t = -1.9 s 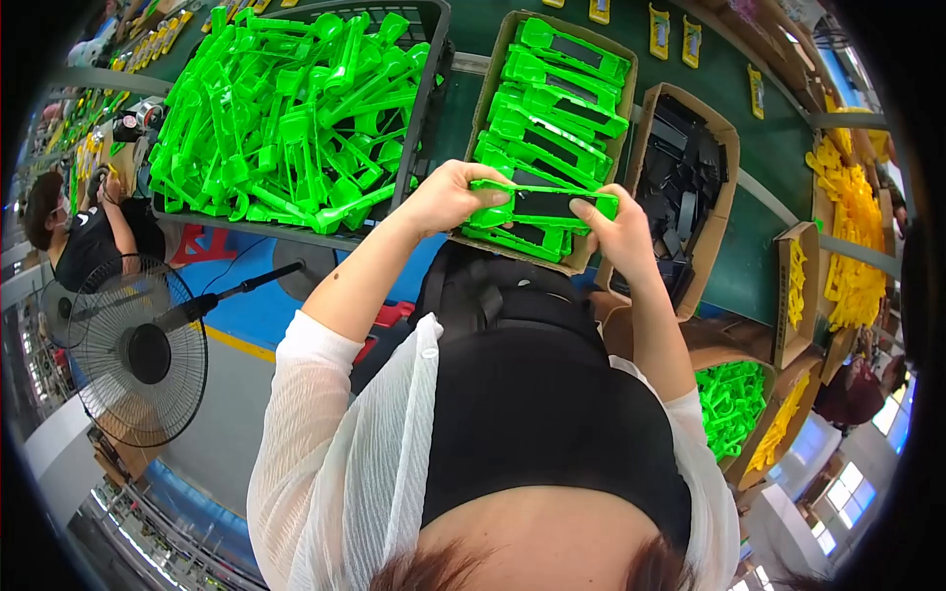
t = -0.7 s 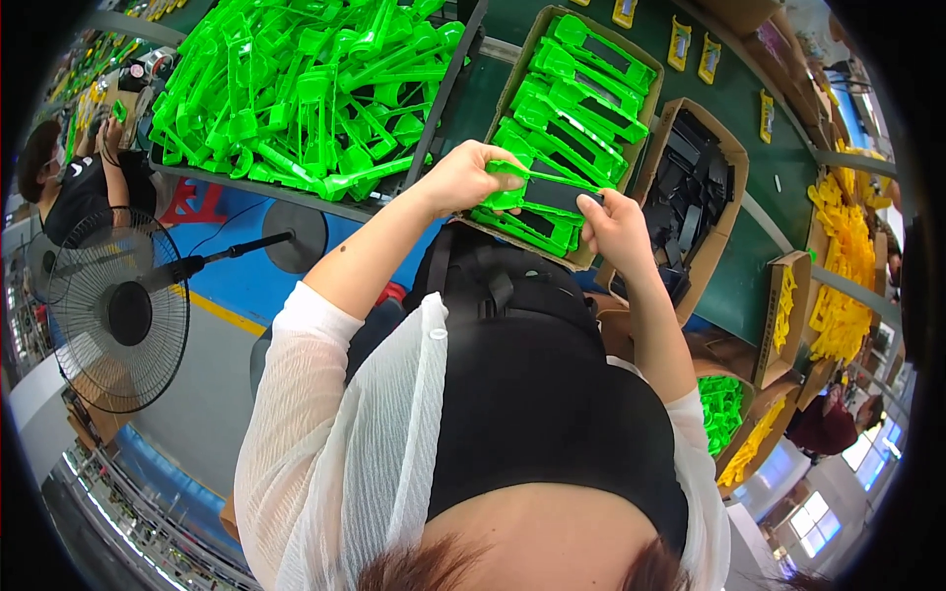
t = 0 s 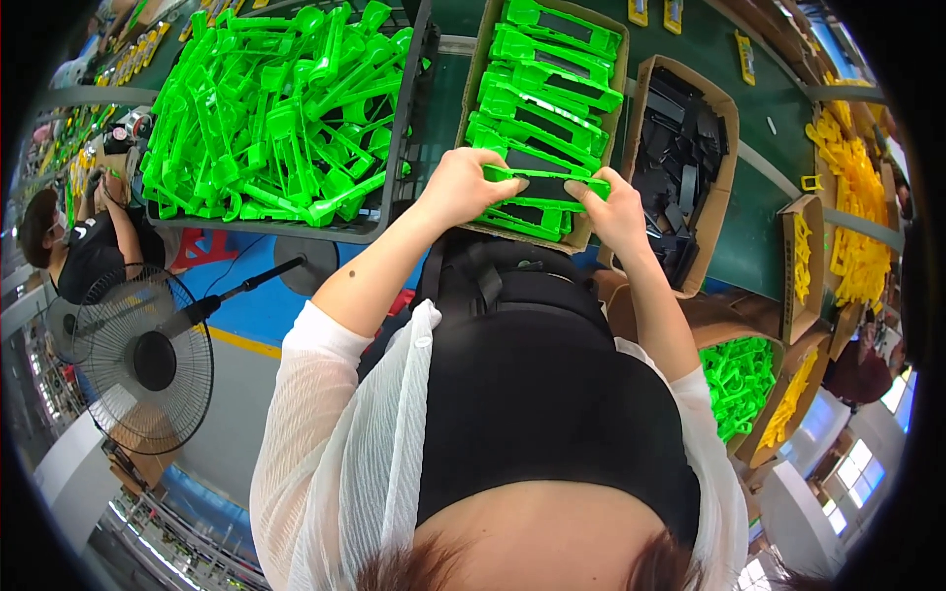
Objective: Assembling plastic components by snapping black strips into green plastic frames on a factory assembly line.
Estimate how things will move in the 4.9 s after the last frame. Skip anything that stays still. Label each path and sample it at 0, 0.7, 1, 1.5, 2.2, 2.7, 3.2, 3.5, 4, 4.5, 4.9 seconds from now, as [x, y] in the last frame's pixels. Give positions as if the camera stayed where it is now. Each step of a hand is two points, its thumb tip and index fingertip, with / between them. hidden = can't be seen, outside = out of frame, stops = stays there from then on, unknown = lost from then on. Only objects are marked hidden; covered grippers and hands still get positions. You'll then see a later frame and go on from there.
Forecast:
green plastic frame: [544, 186] [525, 183] stops
green plastic frame: hidden hidden hidden hidden [440, 116] [500, 146] [563, 164] [562, 173] [584, 181] [581, 196] [527, 130]
black rectangular strip: hidden [683, 182] [681, 177] [681, 192] [559, 189] [573, 169] [603, 187] [630, 197] [554, 102] [642, 91] [623, 171]
left hand: [519, 185]/[506, 183] [564, 130]/[572, 91] [555, 114]/[569, 93] [421, 37]/[420, 38] [390, 93]/[398, 89] [468, 119]/[500, 96] [484, 150]/[510, 139] [481, 154]/[507, 142] [519, 186]/[543, 172] [506, 192]/[533, 179] [495, 161]/[506, 156]
right hand: [569, 186]/[585, 192] [665, 195]/[673, 199] [671, 187]/[683, 185] [671, 185]/[677, 185] [572, 196]/[572, 181] [595, 169]/[593, 177] [630, 198]/[620, 195] [659, 206]/[646, 201] [581, 121]/[594, 116] [654, 115]/[662, 114] [655, 181]/[647, 190]

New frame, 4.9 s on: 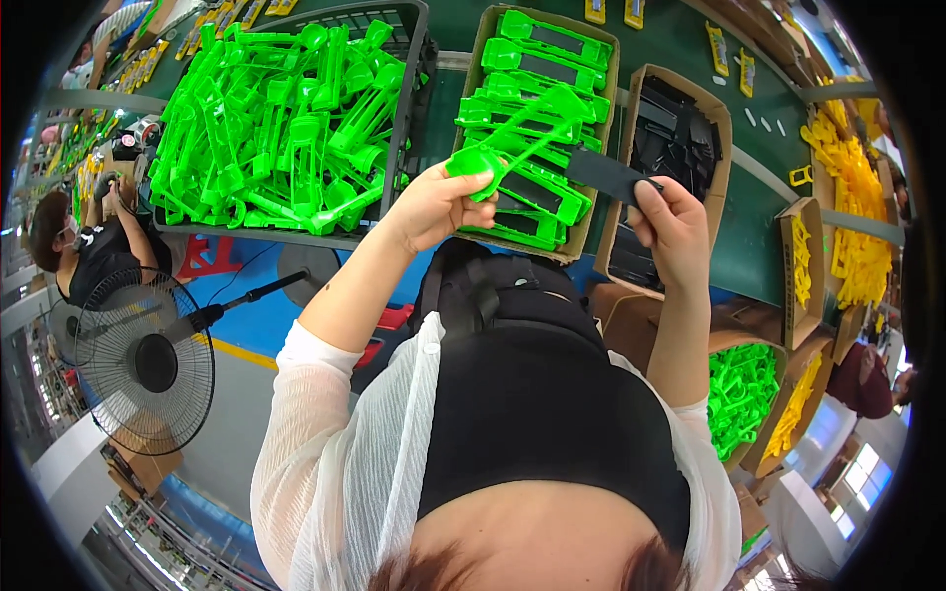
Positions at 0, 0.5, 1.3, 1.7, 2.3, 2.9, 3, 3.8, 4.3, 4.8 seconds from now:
green plastic frame: [517, 140] [546, 195] [546, 188] [551, 188] [548, 185] [542, 202] [542, 203] [541, 203] [524, 189] [524, 189]
black rectangular strip: [610, 177] [572, 198] [557, 185] [560, 186] [556, 182] [548, 205] [548, 206] [549, 204] [529, 190] [529, 190]
left hand: [487, 171]/[498, 166] [518, 189]/[528, 186] [514, 188]/[522, 185] [515, 191]/[523, 183] [513, 187]/[521, 180] [510, 195]/[518, 189] [510, 195]/[518, 189] [569, 206]/[546, 191] [552, 55]/[559, 30] [440, 63]/[421, 35]
right hand: [642, 185]/[634, 195] [596, 201]/[602, 216] [575, 185]/[604, 184] [581, 195]/[592, 177] [593, 191]/[592, 173] [573, 211]/[583, 222] [572, 210]/[584, 222] [571, 220]/[574, 198] [657, 252]/[662, 248] [680, 166]/[686, 170]

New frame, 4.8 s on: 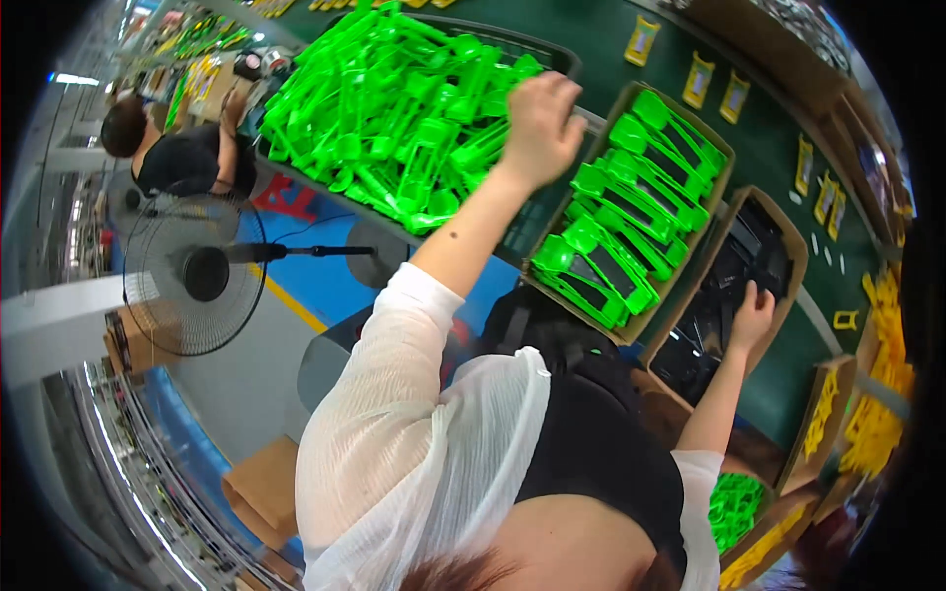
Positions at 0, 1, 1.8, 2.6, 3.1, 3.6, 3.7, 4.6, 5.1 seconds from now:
green plastic frame: hidden hidden hidden hidden hidden hidden [461, 82] [562, 142] [616, 214]
black rectangular strip: [757, 293] [705, 280] [641, 135] hidden hidden [565, 174] [589, 175] [662, 251] [682, 255]
green plastic frame: hidden hidden hidden [389, 26] [538, 88] [553, 94] stops
left hand: [573, 122]/[564, 90] [473, 147]/[433, 129] [360, 74]/[333, 50] [351, 59]/[354, 41] [450, 121]/[454, 66] [465, 117]/[461, 90] [459, 98]/[452, 79] [483, 93]/[570, 116] [600, 235]/[612, 194]
right hand: [748, 285]/[753, 290] [695, 273]/[703, 281] [615, 135]/[618, 138] [371, 22]/[380, 19] [495, 88]/[499, 90] [550, 176]/[560, 167] [560, 183]/[567, 175] [669, 238]/[653, 234] [701, 263]/[692, 258]

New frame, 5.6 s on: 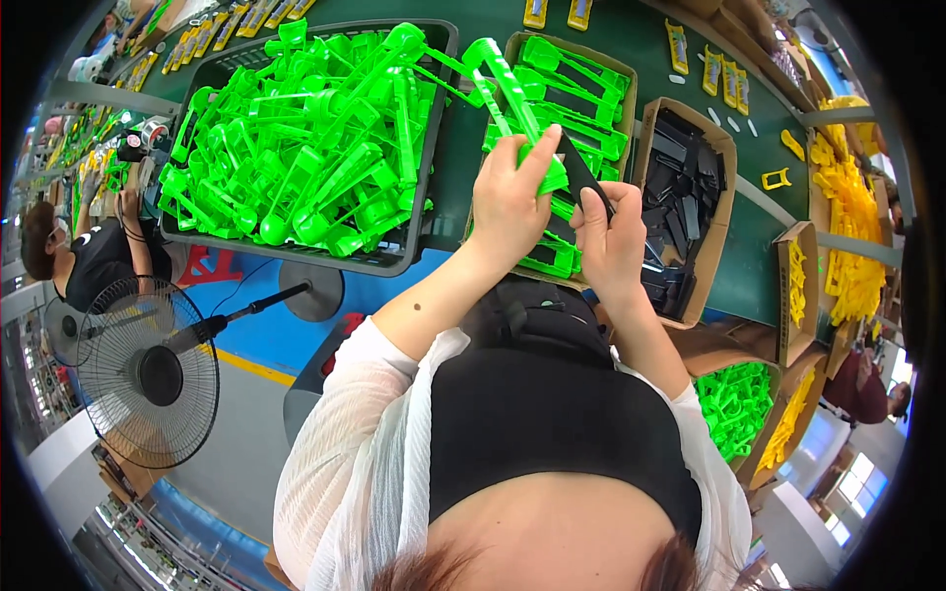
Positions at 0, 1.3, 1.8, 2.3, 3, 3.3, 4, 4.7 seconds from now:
green plastic frame: [513, 112] [579, 152] [580, 158] [560, 177] [554, 220] [558, 223] [562, 240] [568, 236]
black rectangular strip: [582, 174] [595, 201] [588, 206] [608, 215] [573, 222] [568, 221] [567, 240] [576, 237]
left hand: [545, 174]/[556, 136] [559, 187]/[559, 184] [556, 187]/[556, 189] [533, 205]/[539, 166] [537, 209]/[542, 206] [523, 211]/[531, 207] [532, 229]/[539, 223] [536, 233]/[547, 225]
right hand: [583, 197]/[593, 196] [608, 214]/[608, 221] [603, 219]/[603, 223] [624, 219]/[625, 229] [581, 222]/[598, 225] [599, 220]/[624, 220] [591, 242]/[596, 244] [604, 229]/[608, 207]

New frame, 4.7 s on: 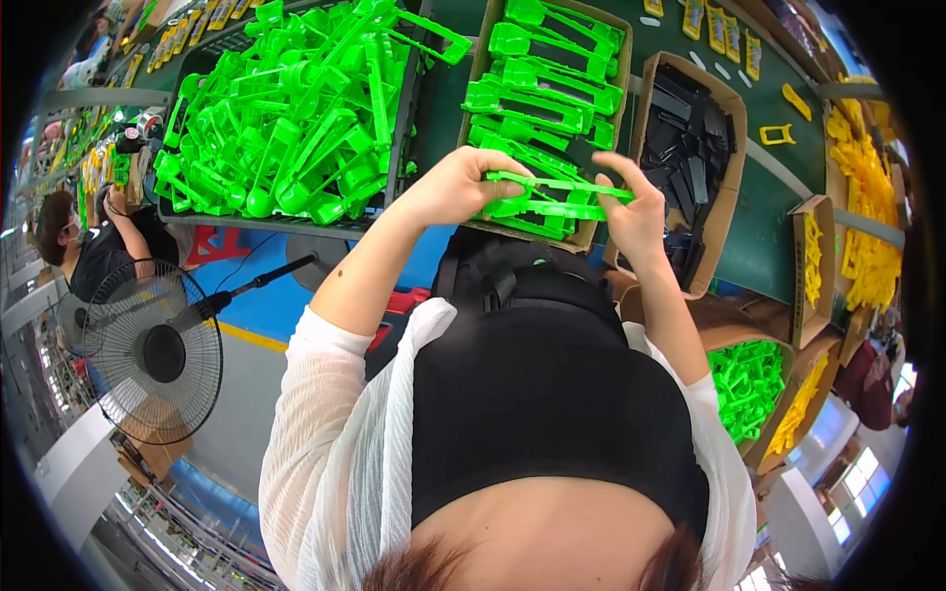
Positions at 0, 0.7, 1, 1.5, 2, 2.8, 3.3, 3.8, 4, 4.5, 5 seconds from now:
green plastic frame: [556, 194] [540, 184] [540, 182] [542, 188] [543, 189] [539, 151] [547, 155] [541, 158] [546, 157] [534, 138] [556, 145]
black rectangular strip: [565, 195] [560, 187] [558, 181] [549, 188] [546, 191] [548, 164] [550, 168] [547, 171] [551, 167] [545, 144] [563, 147]
green plastic frame: [423, 30] [423, 30] [423, 30] [423, 30] [423, 30] [423, 30] [423, 30] [423, 30] [423, 30] [423, 30] [402, 12]
left hand: [519, 191]/[531, 182] [510, 176]/[515, 172] [513, 176]/[519, 170] [508, 180]/[517, 175] [523, 188]/[516, 179] [530, 101]/[568, 106] [513, 87]/[579, 112] [486, 93]/[577, 115] [487, 112]/[548, 122] [545, 177]/[545, 137] [454, 33]/[465, 11]
right hand: [598, 187]/[601, 163] [589, 192]/[597, 195] [577, 183]/[597, 185] [576, 195]/[589, 202] [574, 189]/[588, 202] [551, 176]/[551, 171] [554, 199]/[552, 192] [571, 186]/[550, 176] [567, 177]/[556, 168] [668, 164]/[674, 163] [693, 193]/[698, 203]

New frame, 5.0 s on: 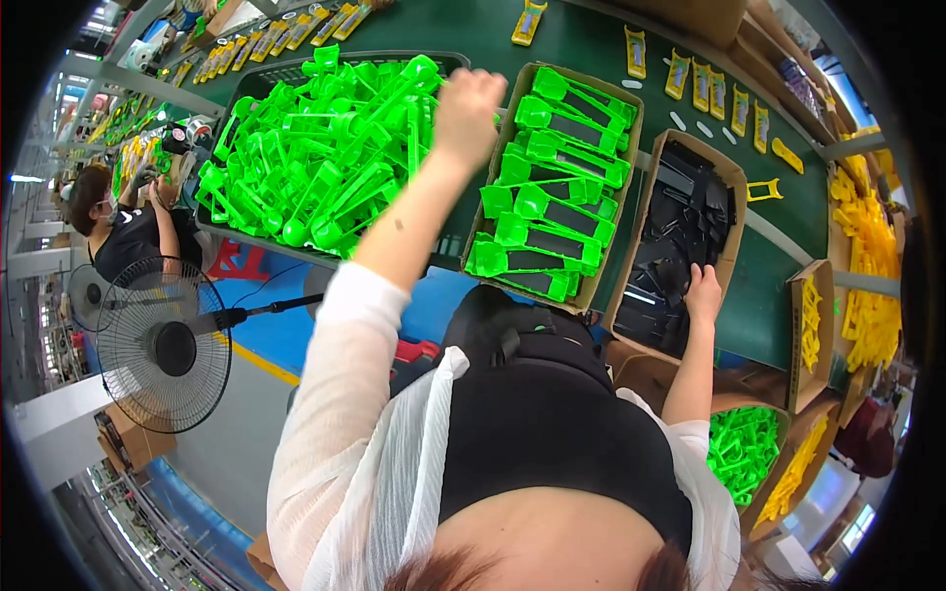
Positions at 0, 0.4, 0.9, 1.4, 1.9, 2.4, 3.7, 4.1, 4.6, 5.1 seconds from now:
green plastic frame: [443, 83] [419, 78] [541, 139] [623, 211] [599, 191] [579, 186] [555, 240] [555, 257] [548, 256] [544, 249]
black rectangular strip: hidden [695, 289] [644, 239] [610, 235] [601, 229] [586, 222] [565, 241] [561, 261] [553, 257] [549, 251]
left hand: [486, 106]/[497, 86] [378, 82]/[380, 75] [501, 163]/[517, 166] [586, 232]/[601, 233] [562, 215]/[578, 216] [548, 210]/[564, 208] [522, 233]/[529, 229] [553, 271]/[526, 256] [571, 255]/[543, 244] [574, 188]/[570, 173]
right hand: [693, 266]/[697, 275] [691, 279]/[696, 278] [655, 255]/[658, 260] [603, 238]/[601, 230] [596, 248]/[600, 224] [611, 224]/[604, 232] [586, 245]/[616, 246] [577, 259]/[592, 258] [557, 282]/[582, 246] [589, 236]/[586, 215]

